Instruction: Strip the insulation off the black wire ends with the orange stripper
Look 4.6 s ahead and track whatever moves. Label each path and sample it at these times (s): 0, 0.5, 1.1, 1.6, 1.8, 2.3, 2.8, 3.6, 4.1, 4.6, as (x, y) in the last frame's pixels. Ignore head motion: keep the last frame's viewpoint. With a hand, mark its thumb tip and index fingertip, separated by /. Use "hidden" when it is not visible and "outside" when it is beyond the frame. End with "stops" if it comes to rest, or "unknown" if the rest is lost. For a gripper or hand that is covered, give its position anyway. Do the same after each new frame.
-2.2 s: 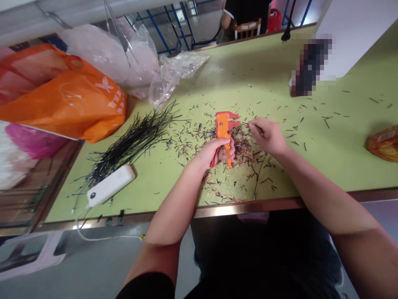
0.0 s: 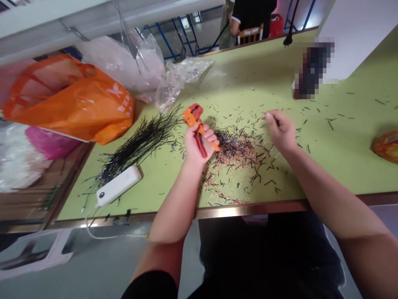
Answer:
orange wire stripper: (198, 127) (232, 139) (234, 142) (234, 142) (235, 143) (229, 138) (232, 139) (234, 140) (236, 141) (196, 126)
thin black wire: (267, 156) (254, 167) (252, 171) (252, 171) (253, 171) (255, 167) (260, 166) (258, 167) (258, 167) hidden
left hand: (200, 120)/(203, 130) (234, 145)/(239, 153) (241, 156)/(248, 158) (247, 151)/(241, 161) (249, 151)/(241, 160) (243, 144)/(235, 154) (238, 148)/(238, 152) (246, 149)/(237, 157) (250, 149)/(239, 159) (208, 125)/(207, 137)
right hand: (267, 114)/(262, 121) (247, 135)/(243, 140) (245, 138)/(242, 143) (244, 141)/(241, 145) (243, 140)/(242, 145) (244, 136)/(243, 141) (253, 127)/(250, 135) (254, 129)/(257, 138) (255, 127)/(255, 137) unknown

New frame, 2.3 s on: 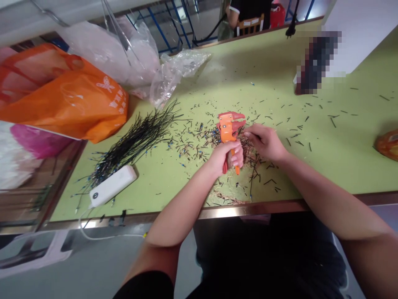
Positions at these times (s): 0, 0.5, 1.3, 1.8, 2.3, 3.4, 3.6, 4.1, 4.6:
orange wire stripper: (228, 136) (231, 136) (233, 138) (235, 139) (193, 123) (234, 140) stops
thin black wire: (255, 166) (260, 165) (259, 166) (259, 166) hidden (242, 172) stops
left hand: (243, 142)/(235, 153) (237, 146)/(238, 150) (246, 148)/(236, 156) (250, 147)/(238, 158) (206, 123)/(205, 135) (239, 151)/(245, 156) (239, 150)/(244, 156) (238, 147)/(243, 154) (243, 149)/(245, 159)
right hand: (244, 133)/(243, 139) (253, 124)/(250, 133) (254, 126)/(258, 136) (255, 124)/(255, 134) unknown

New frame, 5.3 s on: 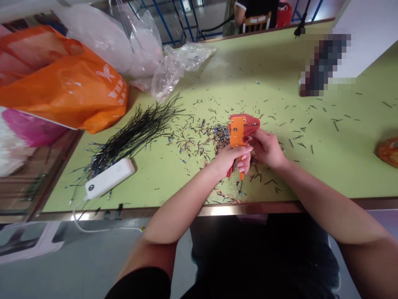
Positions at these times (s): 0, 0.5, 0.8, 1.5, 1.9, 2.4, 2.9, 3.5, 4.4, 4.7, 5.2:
orange wire stripper: (238, 139) (234, 133) (239, 137) (239, 138) (239, 138) (240, 139) (240, 138) (227, 132) (238, 140) (241, 142) (239, 139)
thin black wire: (248, 168) (252, 165) (255, 163) (256, 164) (258, 166) (257, 166) (251, 167) (258, 158) (239, 171) (239, 174) (244, 170)
left hand: (257, 148)/(242, 159) (244, 141)/(240, 149) (247, 148)/(247, 153) (246, 149)/(246, 153) (250, 148)/(241, 157) (255, 147)/(242, 157) (250, 137)/(242, 155) (215, 117)/(227, 144) (232, 128)/(245, 155) (239, 130)/(246, 161) (237, 126)/(240, 159)
right hand: (251, 139)/(242, 140) (259, 125)/(252, 129) (260, 123)/(255, 129) (261, 129)/(258, 138) (261, 130)/(261, 139) (260, 129)/(267, 137) (257, 125)/(262, 137) (272, 115)/(270, 129) (248, 137)/(245, 146) stops

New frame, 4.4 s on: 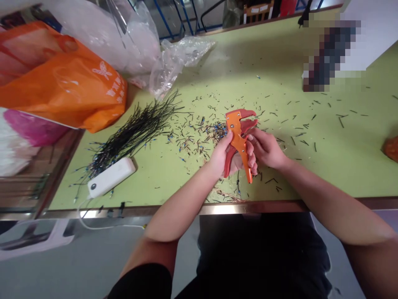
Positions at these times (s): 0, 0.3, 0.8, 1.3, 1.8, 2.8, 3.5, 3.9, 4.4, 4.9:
thin black wire: (239, 170) (239, 173) (245, 169) (252, 161) (252, 163) (247, 168) (244, 167) (252, 161) (253, 163) (252, 165)
left hand: (231, 126)/(245, 154) (238, 129)/(246, 160) (237, 125)/(240, 159) (232, 121)/(240, 149) (231, 122)/(243, 148) (237, 125)/(242, 157) (238, 124)/(239, 155) (234, 122)/(240, 150) (240, 130)/(242, 152) (243, 132)/(242, 153)
right hand: (248, 136)/(246, 144) (248, 136)/(244, 142) (248, 135)/(245, 142) (260, 123)/(256, 132) (256, 126)/(252, 135) (247, 138)/(243, 143) (246, 137)/(247, 144) (258, 123)/(256, 132) (258, 127)/(263, 137) (258, 130)/(262, 138)

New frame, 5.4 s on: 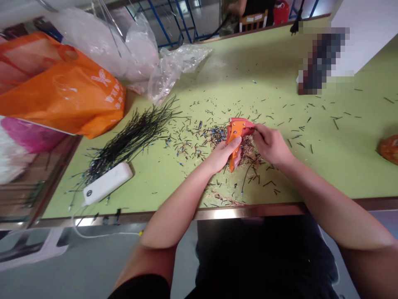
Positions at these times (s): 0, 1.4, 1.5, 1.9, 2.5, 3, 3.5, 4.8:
orange wire stripper: (235, 138) (235, 138) (236, 138) (235, 139) (235, 139) (232, 138) (221, 128) (234, 143)
thin black wire: (249, 168) (250, 168) (250, 169) (251, 169) (251, 168) (252, 161) (252, 159) (250, 168)
left hand: (242, 136)/(238, 158) (242, 137)/(238, 158) (242, 138)/(240, 157) (242, 138)/(240, 157) (245, 138)/(237, 159) (219, 123)/(235, 156) (210, 118)/(230, 135) (226, 126)/(241, 158)
right hand: (254, 133)/(259, 141) (255, 133)/(259, 142) (255, 133)/(259, 143) (255, 134)/(259, 143) (255, 131)/(258, 144) (258, 123)/(263, 139) (256, 127)/(249, 134) (246, 141)/(238, 144)

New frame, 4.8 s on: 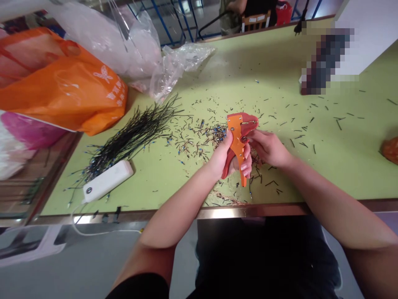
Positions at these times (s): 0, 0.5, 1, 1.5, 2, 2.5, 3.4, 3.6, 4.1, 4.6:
orange wire stripper: (237, 141) (237, 140) (229, 132) (222, 132) (229, 133) (244, 112) (238, 132) (237, 133) (233, 128) (235, 129)
thin black wire: (252, 168) (253, 167) (255, 165) (257, 161) (260, 161) (267, 160) (263, 163) (262, 164) (264, 160) (262, 170)
left hand: (230, 124)/(243, 157) (233, 126)/(244, 157) (222, 118)/(234, 147) (224, 141)/(214, 135) (223, 140)/(221, 134) (204, 120)/(202, 101) (236, 143)/(236, 123) (235, 142)/(234, 130) (232, 137)/(228, 126) (234, 139)/(228, 127)
right hand: (249, 140)/(241, 143) (248, 139)/(240, 141) (250, 135)/(245, 139) (255, 128)/(249, 133) (252, 136)/(241, 124) (258, 122)/(255, 123) (247, 128)/(257, 139) (250, 125)/(263, 139) (264, 122)/(258, 124) (246, 134)/(245, 136)

